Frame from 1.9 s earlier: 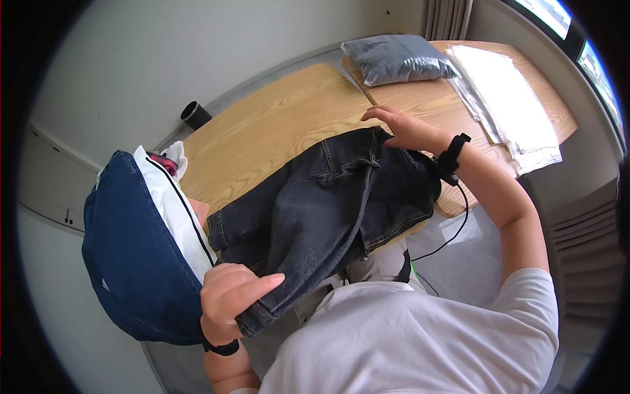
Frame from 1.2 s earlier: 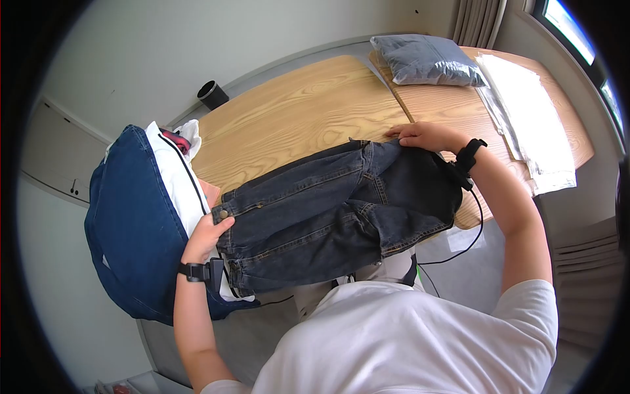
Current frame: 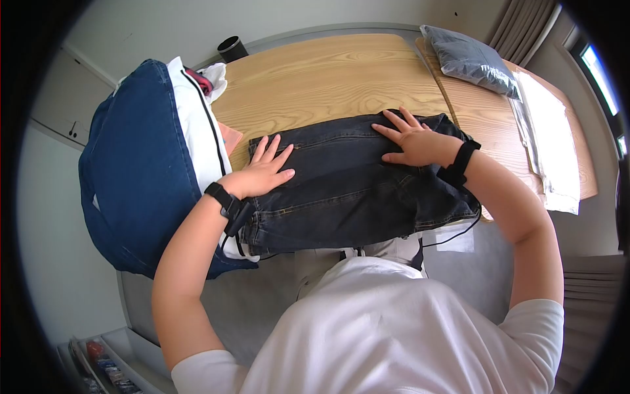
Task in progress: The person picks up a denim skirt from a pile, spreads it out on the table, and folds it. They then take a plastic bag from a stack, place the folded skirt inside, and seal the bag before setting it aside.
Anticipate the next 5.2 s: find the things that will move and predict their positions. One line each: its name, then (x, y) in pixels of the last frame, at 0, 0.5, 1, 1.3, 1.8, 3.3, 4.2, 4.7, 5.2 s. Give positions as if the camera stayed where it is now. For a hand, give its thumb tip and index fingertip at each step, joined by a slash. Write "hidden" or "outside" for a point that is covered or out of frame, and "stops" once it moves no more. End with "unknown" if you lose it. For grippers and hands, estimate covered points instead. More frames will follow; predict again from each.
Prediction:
dark denim garment: (356, 182) (351, 178) (372, 179) (374, 178) (351, 190) (389, 165) (384, 168) (378, 164) (380, 160)
left hand: (292, 174)/(289, 150) (232, 179)/(236, 186) (278, 179)/(283, 192) (279, 183)/(282, 190) (243, 212)/(250, 209) (376, 194)/(375, 152) (381, 196)/(384, 159) (330, 111)/(320, 97) (342, 123)/(344, 126)

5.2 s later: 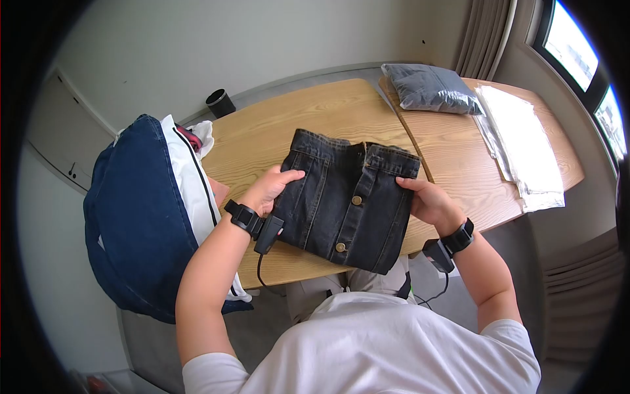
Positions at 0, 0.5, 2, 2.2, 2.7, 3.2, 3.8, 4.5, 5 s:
dark denim garment: (345, 200) (345, 204) (345, 204) (345, 204) (345, 204) (345, 204) (354, 199) (379, 225) (419, 223)
clear plastic zip bag: hidden hidden (538, 164) (536, 176) (489, 208) (305, 221) (258, 225) (251, 221) (253, 203)
left hand: (303, 173)/(308, 175) (260, 237)/(280, 226) (330, 269)/(324, 224) (337, 266)/(326, 222) (335, 269)/(325, 225) (227, 250)/(243, 234) (202, 243)/(197, 222) (255, 298)/(255, 272) (289, 251)/(286, 222)
right hand: (397, 178)/(388, 179) (420, 212)/(402, 203) (526, 202)/(528, 202) (528, 206)/(529, 208) (489, 199)/(489, 202) (250, 304)/(257, 302) (376, 180)/(395, 169) (420, 229)/(417, 218) (458, 242)/(453, 239)

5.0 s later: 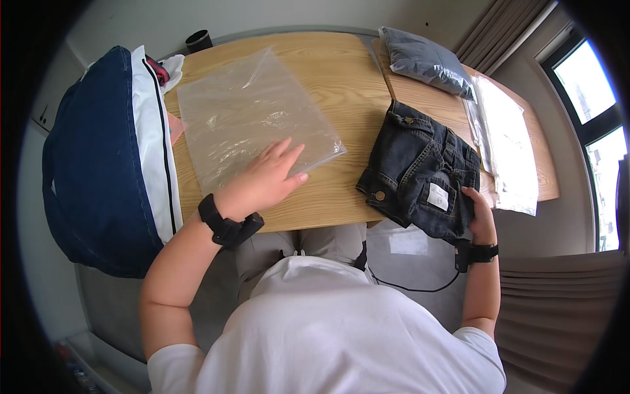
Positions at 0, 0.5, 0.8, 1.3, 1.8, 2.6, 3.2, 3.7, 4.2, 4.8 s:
dark denim garment: (421, 169) (417, 177) (391, 178) (379, 164) (375, 175) (378, 154) (357, 173) (354, 172) (375, 163) (351, 183)
left hand: (302, 177)/(296, 146) (399, 146)/(395, 154) (373, 156)/(374, 139) (396, 197)/(389, 144) (400, 235)/(396, 166) (353, 187)/(344, 175) (341, 194)/(327, 182) (317, 199)/(338, 168) (243, 216)/(256, 195) (244, 183)/(257, 167)
right hand: (464, 187)/(456, 185) (471, 195)/(471, 178) (437, 207)/(437, 187) (396, 195)/(388, 182) (385, 198)/(385, 181) (409, 208)/(402, 178) (381, 208)/(370, 189) (386, 204)/(373, 185) (403, 203)/(403, 178) (390, 223)/(382, 194)

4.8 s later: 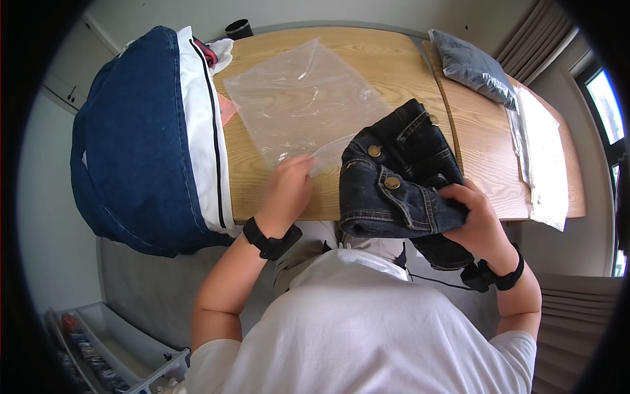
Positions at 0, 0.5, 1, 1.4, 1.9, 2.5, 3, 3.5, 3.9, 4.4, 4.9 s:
dark denim garment: (404, 182) (387, 197) (399, 184) (408, 188) (403, 188) (383, 148) (404, 116) (395, 118) (369, 132) (369, 128) (349, 121)
clear plastic zip bag: (305, 106) (309, 105) (306, 100) (302, 97) (304, 100) (339, 96) (400, 71) (387, 112) (370, 136) (368, 138) (354, 135)
left hand: (302, 173)/(316, 159) (310, 176)/(318, 134) (304, 180)/(326, 135) (305, 165)/(332, 120) (324, 171)/(360, 113) (428, 192)/(453, 164) (383, 194)/(409, 179) (365, 215)/(364, 198) (347, 222)/(345, 218) (344, 226)/(340, 221) (340, 235)/(339, 232)
right hand: (442, 225)/(439, 197) (427, 231)/(415, 203) (431, 202)/(420, 170) (438, 195)/(418, 171) (428, 203)/(419, 175) (420, 164)/(411, 155) (436, 146)/(423, 123) (412, 138)/(419, 113) (396, 107)/(402, 112) (349, 169)/(354, 134) (354, 188)/(328, 158)

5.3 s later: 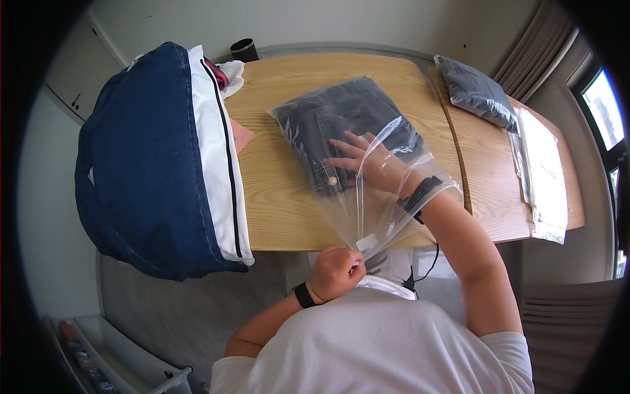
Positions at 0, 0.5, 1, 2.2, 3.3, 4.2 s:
dark denim garment: (345, 133) (348, 137) (347, 139) (358, 156) (353, 177) (359, 178)
clear plastic zip bag: (356, 160) (359, 165) (353, 172) (354, 185) (356, 199) (358, 196)
left hand: (362, 262)/(361, 259) (358, 265)/(357, 259) (303, 259)/(302, 254) (303, 190)/(303, 206) (291, 265)/(290, 276) (290, 234)/(298, 233)
right hand: (352, 182)/(323, 164) (335, 210)/(325, 171) (392, 287)/(380, 272) (408, 191)/(407, 200) (365, 294)/(359, 278) (434, 218)/(426, 211)

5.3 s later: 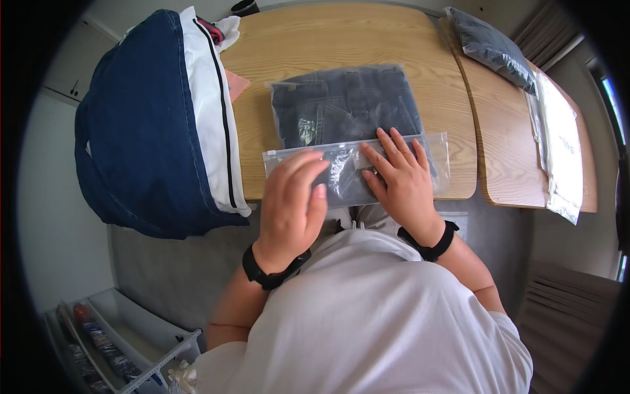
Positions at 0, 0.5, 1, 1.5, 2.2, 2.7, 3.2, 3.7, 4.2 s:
dark denim garment: (346, 123) (344, 124) (343, 125) (348, 123) (348, 123) (348, 123) (348, 123) (350, 127) (363, 142)
clear plastic zip bag: (349, 136) (346, 131) (344, 130) (338, 140) (352, 133) (350, 136) (353, 138) (356, 136) (384, 135)
right hand: (368, 173)/(366, 145) (362, 166)/(359, 136) (361, 165)/(358, 137) (337, 175)/(332, 160) (287, 160)/(288, 155) (416, 144)/(414, 140) (457, 139)/(454, 131) (421, 199)/(415, 171) (467, 182)/(482, 115)

